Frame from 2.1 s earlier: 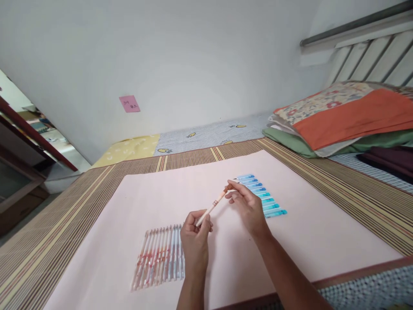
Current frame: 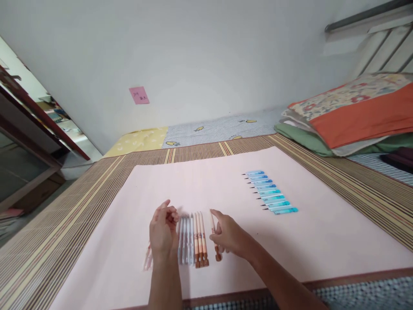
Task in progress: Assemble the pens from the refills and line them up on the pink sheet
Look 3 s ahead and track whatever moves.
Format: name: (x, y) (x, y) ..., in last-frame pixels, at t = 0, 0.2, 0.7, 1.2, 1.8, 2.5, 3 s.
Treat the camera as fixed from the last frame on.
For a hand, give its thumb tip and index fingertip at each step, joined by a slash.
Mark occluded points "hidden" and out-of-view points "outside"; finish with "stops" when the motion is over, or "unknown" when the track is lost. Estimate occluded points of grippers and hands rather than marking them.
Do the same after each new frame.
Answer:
peach pen with brown top: (215, 236) (213, 238) (208, 239) stops
left hand: (170, 205)/(168, 201) (173, 204)/(171, 201) (176, 203)/(175, 202) (178, 204)/(177, 202) (181, 204)/(180, 202) stops
right hand: (214, 238)/(207, 214) (214, 240)/(204, 217) (212, 240)/(202, 221) (222, 269)/(217, 259) (214, 261)/(212, 265) (214, 262)/(212, 264) (225, 240)/(223, 240)

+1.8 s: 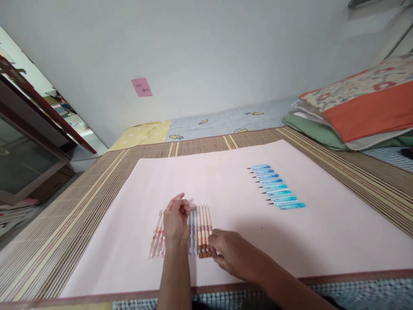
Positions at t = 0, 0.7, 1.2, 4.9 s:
left hand: (184, 197)/(183, 195) (186, 197)/(185, 195) (183, 195)/(185, 195) outside/(226, 302)
right hand: (217, 253)/(215, 256) (217, 254)/(214, 255) (228, 232)/(226, 233) outside

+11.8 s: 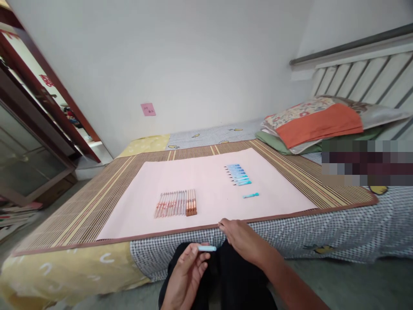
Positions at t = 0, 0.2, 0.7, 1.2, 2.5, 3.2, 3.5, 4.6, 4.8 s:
pale blue pen front barrel: (206, 249) (210, 252) (193, 243) (197, 246) (205, 247) (207, 218) (206, 186) stops
thin white pen refill: hidden (219, 247) (216, 246) (228, 239) (227, 241) (216, 211) (206, 182) (213, 180) (213, 180)
turquoise pen top barrel: (252, 195) (252, 195) (252, 195) (252, 195) (252, 195) (252, 195) (252, 195) (225, 172) (225, 171)
left hand: (199, 248)/(200, 247) (203, 250)/(203, 249) (190, 250)/(189, 245) (191, 251)/(191, 246) (204, 252)/(204, 244) (203, 224)/(203, 221) (205, 191)/(206, 189) (200, 188)/(200, 188) (200, 187)/(200, 188)
right hand: (221, 228)/(217, 235) (219, 249)/(207, 226) (222, 248)/(219, 250) (245, 234)/(238, 233) (239, 237)/(230, 238) (231, 208)/(223, 201) (252, 189)/(246, 187) (223, 174)/(223, 173) (223, 173)/(223, 173)

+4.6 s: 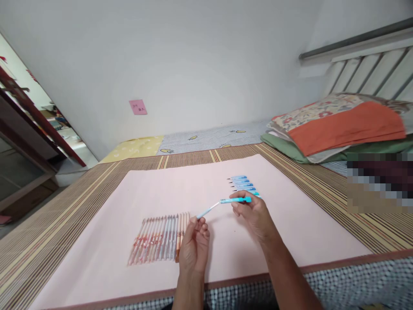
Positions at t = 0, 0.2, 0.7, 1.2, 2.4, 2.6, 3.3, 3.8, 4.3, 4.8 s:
pale blue pen front barrel: (203, 214) (204, 213) (207, 216) (209, 213) (213, 218) (214, 217) (209, 217) (211, 214) (207, 219) (199, 214)
turquoise pen top barrel: (236, 200) (236, 200) (231, 205) (230, 202) (229, 195) (228, 196) (226, 196) (224, 196) (224, 196) (219, 201)
left hand: (197, 219)/(197, 219) (197, 217)/(196, 219) (200, 217)/(200, 221) (204, 217)/(201, 220) (215, 219)/(211, 217) (210, 216)/(216, 221) (211, 218)/(210, 222) (208, 217)/(208, 223) (210, 220)/(211, 221) (201, 216)/(198, 216)
right hand: (233, 203)/(232, 199) (232, 202)/(232, 200) (228, 208)/(226, 205) (223, 207)/(222, 204) (218, 202)/(224, 208) (218, 203)/(222, 208) (217, 202)/(214, 204) (216, 203)/(212, 204) (214, 201)/(217, 208) (228, 194)/(213, 201)

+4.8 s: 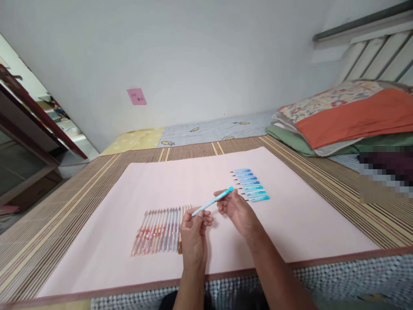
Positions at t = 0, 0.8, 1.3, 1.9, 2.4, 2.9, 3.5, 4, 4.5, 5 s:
pale blue pen front barrel: (201, 208) (204, 210) (205, 210) (204, 210) (202, 209) (201, 215) (203, 217) (197, 219) (197, 217) (194, 216)
turquoise pen top barrel: (223, 195) (226, 196) (227, 195) (228, 197) (226, 199) (224, 233) (208, 240) (201, 240) (202, 240) (196, 239)
left hand: (204, 210)/(201, 210) (205, 211)/(202, 214) (207, 211)/(204, 214) (205, 211)/(202, 214) (204, 211)/(201, 213) (199, 209)/(197, 217) (160, 215)/(158, 213) (163, 214)/(161, 213) (166, 215)/(164, 214) (168, 215)/(165, 213)
right hand: (232, 188)/(216, 195) (216, 202)/(213, 200) (220, 196)/(215, 199) (236, 186)/(222, 194) (235, 187)/(220, 198) (211, 219)/(211, 219) (198, 226)/(201, 210) (199, 226)/(199, 215) (209, 253)/(204, 248) (204, 251)/(198, 249)

